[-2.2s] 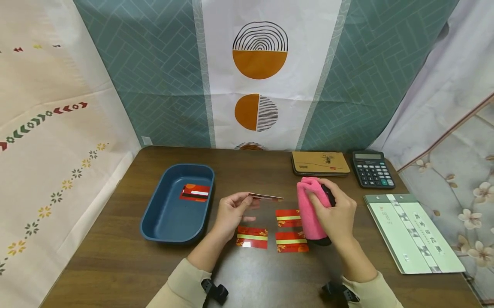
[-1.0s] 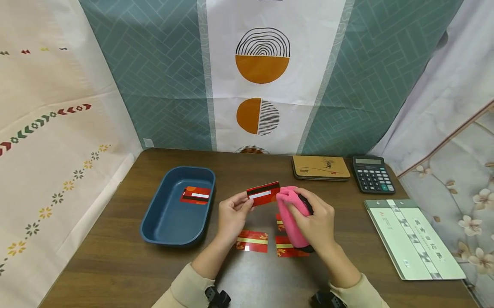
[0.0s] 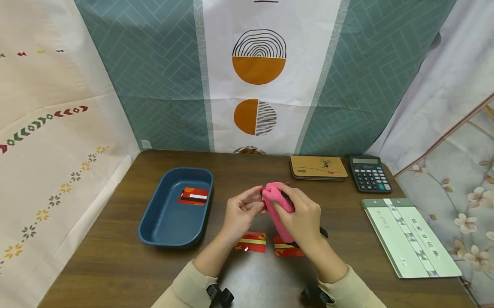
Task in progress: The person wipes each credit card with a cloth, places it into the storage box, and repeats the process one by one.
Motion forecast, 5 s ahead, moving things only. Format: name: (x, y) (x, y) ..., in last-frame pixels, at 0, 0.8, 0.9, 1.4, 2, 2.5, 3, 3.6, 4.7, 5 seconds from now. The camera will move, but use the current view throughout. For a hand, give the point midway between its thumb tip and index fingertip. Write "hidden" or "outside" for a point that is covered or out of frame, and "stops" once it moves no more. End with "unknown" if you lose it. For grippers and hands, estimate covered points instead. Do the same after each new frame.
pink cloth with black backing: (279, 212) (275, 213) (281, 211) (287, 207) (298, 204) (306, 206) (310, 207) (311, 207) (320, 211) (323, 212)
red credit card: (264, 198) (276, 191) (265, 198) (267, 197) (266, 199) (236, 188) (195, 179) (191, 191) (191, 200) (191, 200)
left hand: (261, 196) (261, 196) (259, 196) (257, 196) (249, 196) (221, 183) (181, 173) (177, 185) (191, 187) (221, 193)
right hand: (274, 193) (273, 194) (277, 191) (280, 189) (293, 183) (304, 183) (307, 184) (308, 184) (321, 186) (324, 185)

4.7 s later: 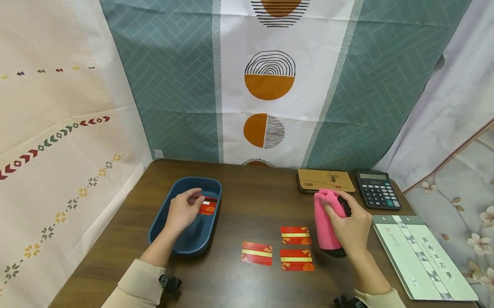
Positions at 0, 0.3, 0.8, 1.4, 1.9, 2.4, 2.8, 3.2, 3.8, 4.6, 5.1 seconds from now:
pink cloth with black backing: (328, 222) (331, 223) (335, 224) (335, 224) (338, 225) (339, 225) (336, 226) (329, 227) (318, 224) (294, 223) (296, 220)
red credit card: (296, 235) (296, 235) (296, 235) (296, 235) (290, 230) (290, 230) (283, 229) (278, 215) (278, 202) (282, 205) (284, 206)
left hand: (200, 194) (230, 202) (278, 226) (284, 231) (282, 228) (282, 231) (275, 224) (267, 212) (265, 198) (277, 204) (275, 204)
right hand: (328, 197) (332, 197) (337, 198) (337, 198) (342, 198) (342, 198) (338, 201) (331, 202) (317, 200) (291, 204) (292, 201)

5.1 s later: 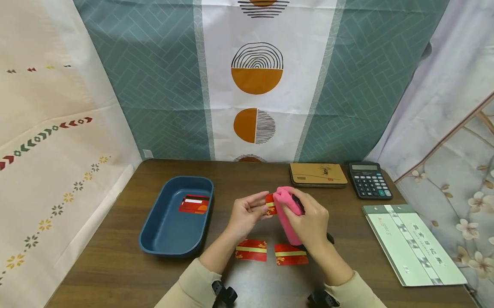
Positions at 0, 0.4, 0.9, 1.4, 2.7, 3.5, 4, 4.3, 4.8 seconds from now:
pink cloth with black backing: (288, 216) (294, 213) (293, 212) (287, 215) (297, 215) (280, 222) (285, 216) (283, 223) (281, 223)
left hand: (267, 200) (264, 201) (262, 199) (264, 200) (253, 196) (263, 201) stops
right hand: (283, 197) (288, 194) (287, 193) (282, 196) (294, 194) (275, 202) (280, 198) (277, 206) (275, 207)

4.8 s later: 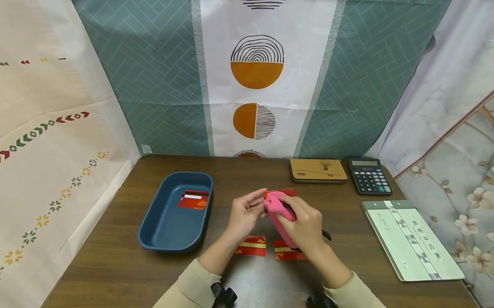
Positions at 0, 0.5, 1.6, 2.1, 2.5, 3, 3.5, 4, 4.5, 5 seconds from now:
pink cloth with black backing: (281, 219) (286, 212) (312, 209) (312, 209) (310, 209) (311, 211) (317, 211) stops
red credit card: (279, 197) (270, 200) (241, 190) (200, 184) (191, 193) (193, 201) stops
left hand: (265, 198) (266, 198) (225, 184) (185, 180) (177, 189) (177, 193) (198, 188) (234, 213) (246, 227) (246, 237)
right hand: (275, 204) (281, 196) (309, 187) (311, 188) (309, 188) (309, 189) (316, 189) stops

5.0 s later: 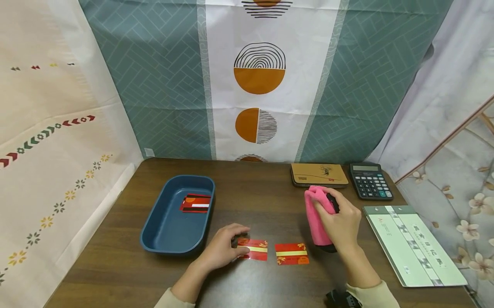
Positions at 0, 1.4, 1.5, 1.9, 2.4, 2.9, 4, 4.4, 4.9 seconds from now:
pink cloth with black backing: (318, 217) (316, 218) (316, 218) (313, 217) (297, 217) (284, 217) (294, 219) (283, 218) (284, 220)
red credit card: (252, 249) (255, 237) (255, 231) (254, 214) (263, 200) (267, 204) (272, 200) (279, 202) (283, 204)
left hand: (248, 241) (244, 231) (244, 228) (241, 211) (249, 198) (264, 200) (259, 199) (267, 203) (269, 204)
right hand: (316, 195) (315, 196) (315, 195) (311, 194) (293, 195) (279, 198) (288, 200) (279, 201) (280, 203)

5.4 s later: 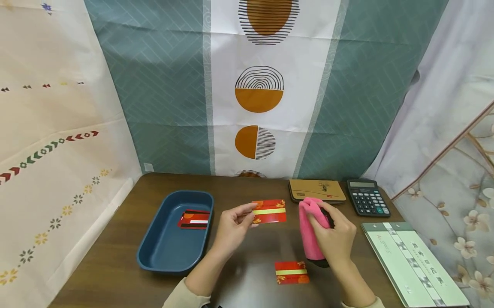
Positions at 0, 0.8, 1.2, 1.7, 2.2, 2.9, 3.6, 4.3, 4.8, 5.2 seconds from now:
pink cloth with black backing: (313, 229) (298, 234) (297, 230) (291, 230) (285, 234) (296, 236) (284, 233) (290, 231) (303, 228) (314, 227)
red credit card: (269, 211) (272, 217) (274, 217) (272, 218) (274, 217) (277, 214) (275, 217) (274, 220) (271, 217) (242, 208)
left hand: (255, 210) (262, 216) (261, 214) (265, 216) (271, 218) (263, 212) (270, 218) (267, 217) (255, 214) (225, 200)
right hand: (311, 207) (293, 212) (292, 208) (286, 213) (278, 219) (289, 219) (279, 217) (284, 215) (298, 208) (310, 206)

